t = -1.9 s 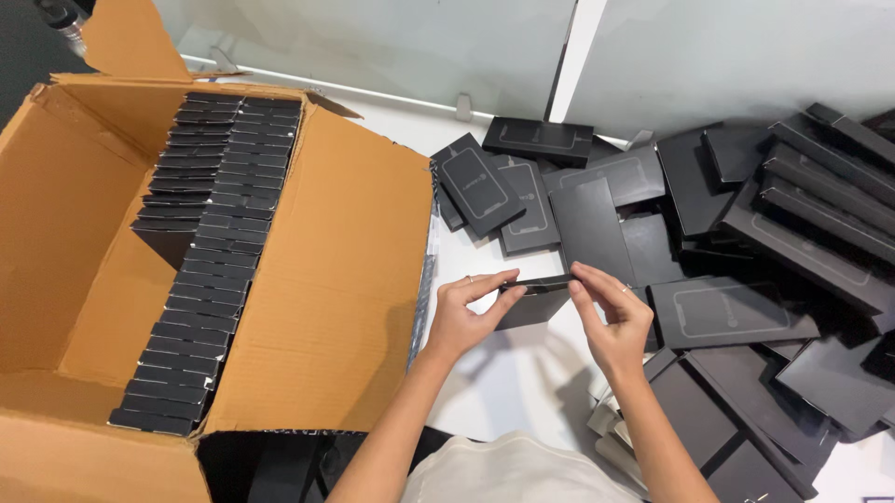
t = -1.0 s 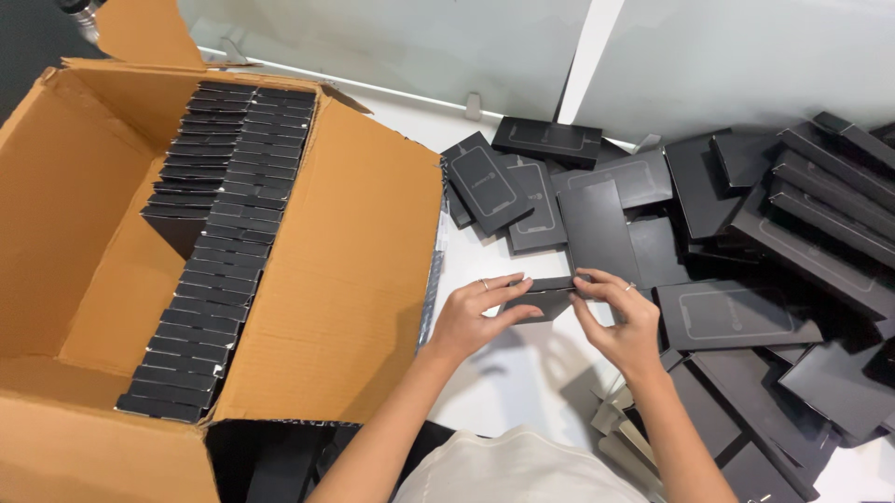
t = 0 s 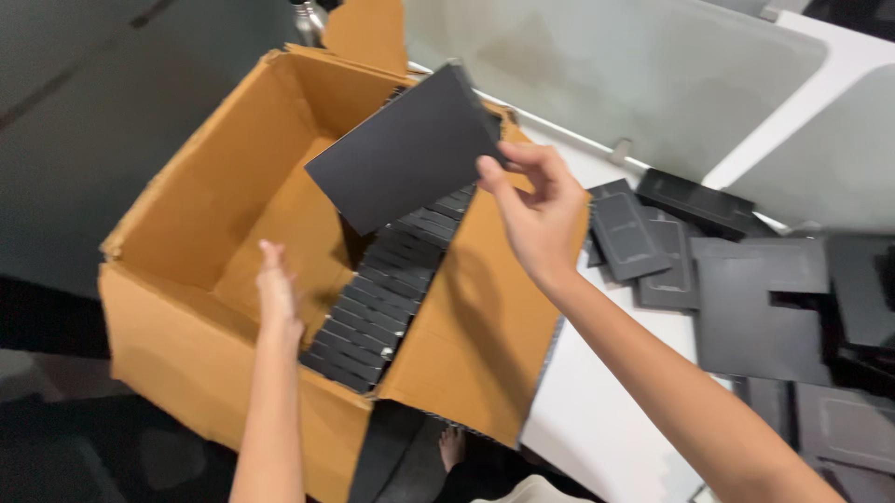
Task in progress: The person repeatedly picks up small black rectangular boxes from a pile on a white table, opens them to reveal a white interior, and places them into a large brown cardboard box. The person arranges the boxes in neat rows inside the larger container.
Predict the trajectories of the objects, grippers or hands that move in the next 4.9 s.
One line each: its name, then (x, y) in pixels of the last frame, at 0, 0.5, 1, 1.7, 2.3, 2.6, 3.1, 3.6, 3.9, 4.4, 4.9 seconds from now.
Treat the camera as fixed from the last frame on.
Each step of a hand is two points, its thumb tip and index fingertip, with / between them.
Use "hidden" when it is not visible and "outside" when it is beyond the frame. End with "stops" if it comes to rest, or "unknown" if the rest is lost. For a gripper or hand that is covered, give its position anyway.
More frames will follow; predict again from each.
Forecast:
slim black box: (408, 148) (364, 221) (367, 220) (352, 218) stops
slim black box: (625, 231) (625, 231) (625, 231) (625, 231) (620, 239) (634, 268) (670, 355) (687, 357) (692, 367) (680, 370) (676, 364)
left hand: (265, 244)/(281, 246) (317, 207)/(354, 235) (325, 203)/(357, 239) (602, 245)/(590, 193) (615, 263)/(603, 273) (633, 272)/(593, 247) (630, 304)/(600, 281) (686, 356)/(694, 329) (694, 359)/(699, 345) (694, 377)/(704, 354) (675, 344)/(660, 346)
right hand: (487, 168)/(500, 155) (387, 211)/(387, 202) (449, 225)/(447, 218) (618, 295)/(673, 256) (637, 301)/(647, 274) (678, 307)/(683, 286) (742, 332)/(740, 320) (710, 355)/(717, 335) (711, 365)/(716, 347) (706, 373)/(700, 362) (701, 377)/(733, 348)

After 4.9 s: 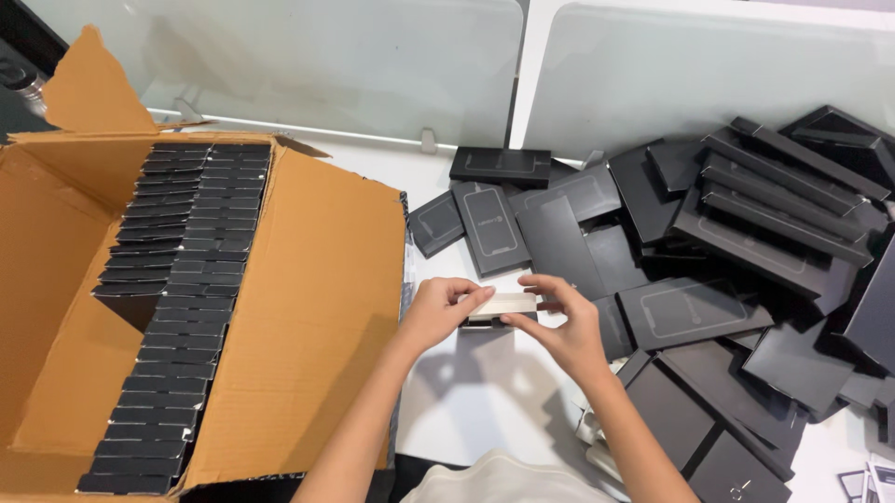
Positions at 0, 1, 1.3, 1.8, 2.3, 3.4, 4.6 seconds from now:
left hand: (486, 296)/(482, 301) (459, 306)/(483, 294) (457, 303)/(481, 290) (455, 301)/(480, 288) (456, 299)/(480, 287) (477, 304)/(482, 286) (470, 300)/(470, 285)
right hand: (507, 318)/(523, 282) (542, 296)/(523, 299) (541, 314)/(508, 310) (538, 316)/(498, 323) (537, 309)/(494, 305) (537, 317)/(504, 311) (525, 305)/(526, 286)

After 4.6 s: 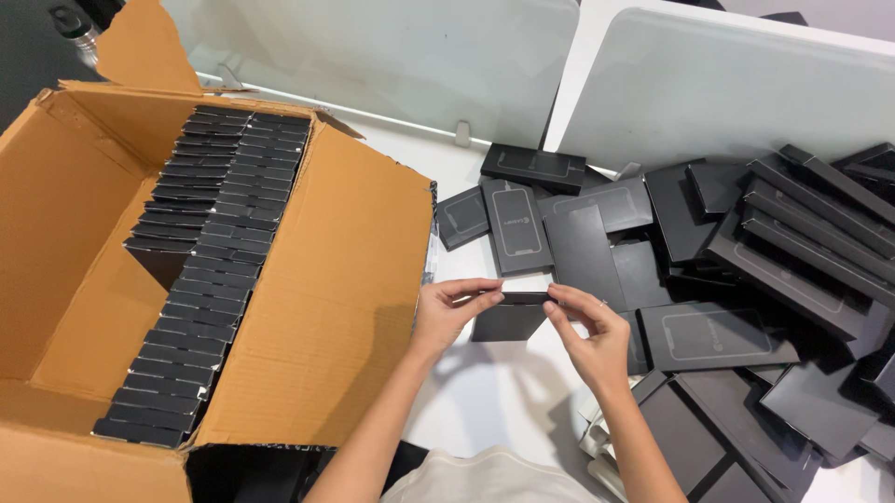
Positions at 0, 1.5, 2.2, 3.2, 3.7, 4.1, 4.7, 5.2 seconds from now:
slim black box: (509, 314) (307, 188) (129, 206) (157, 226) (168, 233) stops
slim black box: (516, 226) (516, 226) (516, 226) (516, 226) (514, 220) (516, 228) (509, 235) (505, 288)
left hand: (495, 297)/(496, 283) (179, 226)/(176, 209) (168, 253)/(154, 239) (127, 238)/(114, 209) (478, 268)/(474, 241) (503, 260)/(496, 261) (495, 251)/(493, 242) (501, 289)/(509, 272)
right hand: (550, 309)/(552, 290) (378, 190)/(388, 156) (159, 209)/(137, 187) (275, 261)/(244, 224) (514, 272)/(522, 236) (531, 289)/(531, 255) (532, 263)/(532, 242) (522, 288)/(523, 273)

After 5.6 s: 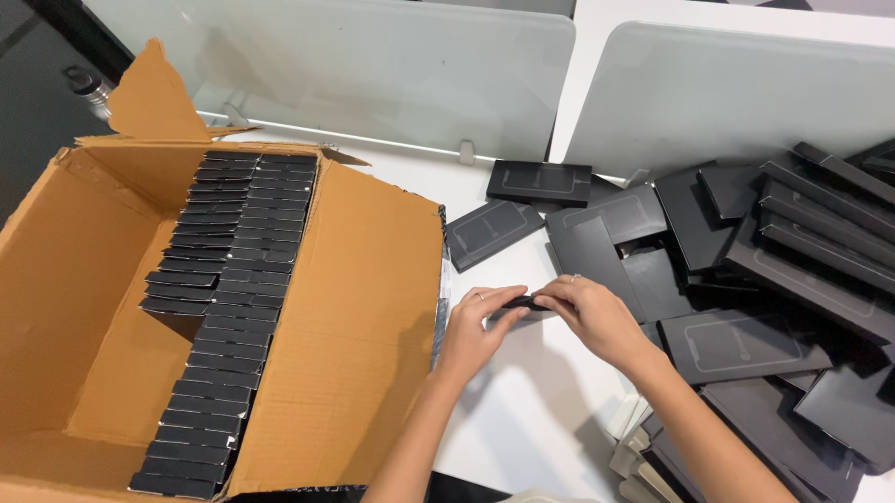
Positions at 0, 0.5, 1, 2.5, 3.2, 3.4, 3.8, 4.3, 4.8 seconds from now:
slim black box: (520, 307) (533, 306) (524, 301) (521, 300) (503, 313) (508, 310) (509, 320) stops
left hand: (524, 313)/(522, 288) (518, 301)/(521, 288) (507, 275)/(507, 269) (479, 289)/(519, 282) (495, 328)/(507, 308) (501, 328)/(513, 305) (492, 318)/(504, 303) (481, 298)/(507, 299) (488, 313)/(498, 300)
right hand: (539, 301)/(541, 298) (546, 310)/(544, 284) (555, 298)/(557, 273) (573, 299)/(545, 308) (561, 332)/(537, 323) (566, 320)/(542, 308) (557, 306)/(541, 298) (546, 307)/(544, 291) (546, 308)/(545, 295)

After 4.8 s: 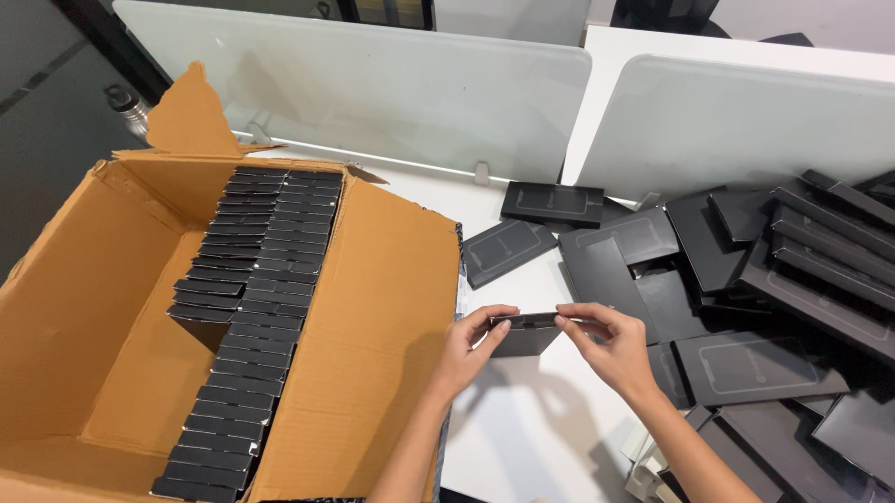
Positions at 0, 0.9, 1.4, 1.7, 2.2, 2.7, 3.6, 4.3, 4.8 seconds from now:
slim black box: (524, 334) (528, 335) (472, 254) (311, 204) (171, 260) (216, 276) hidden hidden hidden
left hand: (505, 325)/(514, 314) (516, 342)/(521, 322) (238, 274)/(201, 249) (215, 293)/(209, 284) (220, 299)/(202, 291) (215, 300)/(192, 282) (216, 313)/(132, 297) (215, 304)/(163, 302) (286, 255)/(211, 224)
right hand: (562, 322)/(561, 309) (557, 336)/(563, 321) (540, 260)/(551, 241) (387, 208)/(399, 175) (215, 257)/(188, 229) (242, 286)/(218, 270) (469, 307)/(461, 293) (478, 310)/(470, 296) (573, 323)/(592, 277)

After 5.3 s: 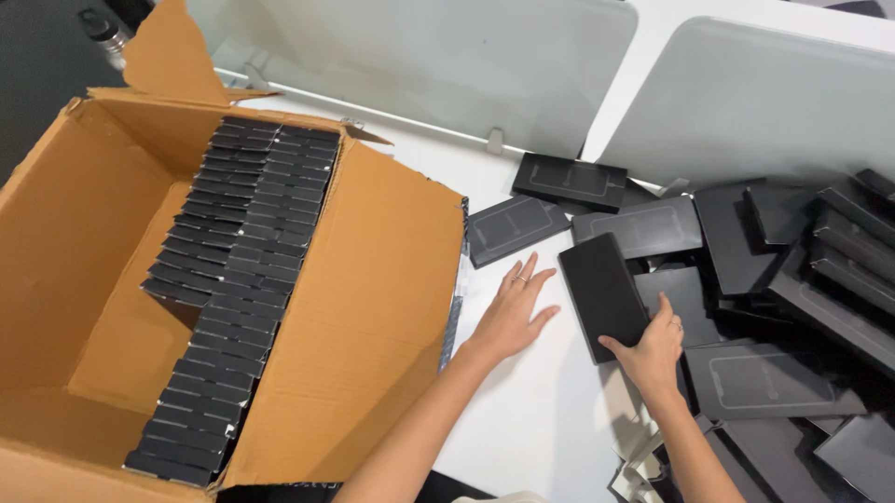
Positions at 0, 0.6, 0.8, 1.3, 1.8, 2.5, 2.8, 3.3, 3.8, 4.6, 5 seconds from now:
slim black box: (606, 296) (599, 317) (601, 308) (564, 321) (580, 354) (594, 360) (587, 348) stops
left hand: (558, 311)/(551, 271) (543, 293)/(537, 275) (535, 289)/(527, 271) (533, 303)/(521, 285) (564, 337)/(565, 323) (582, 344)/(585, 325) (578, 307)/(572, 318) (569, 309)/(581, 300) (568, 327)/(581, 321) (546, 308)/(581, 322) (553, 327)/(582, 322)
right hand: (603, 342)/(661, 297) (639, 345)/(640, 326) (639, 349)/(642, 333) (623, 341)/(662, 300) (588, 348)/(582, 324) (602, 348)/(599, 323) (607, 346)/(628, 324) (633, 342)/(621, 333) (638, 351)/(603, 341) (638, 348)/(598, 341) (640, 361)/(596, 344)

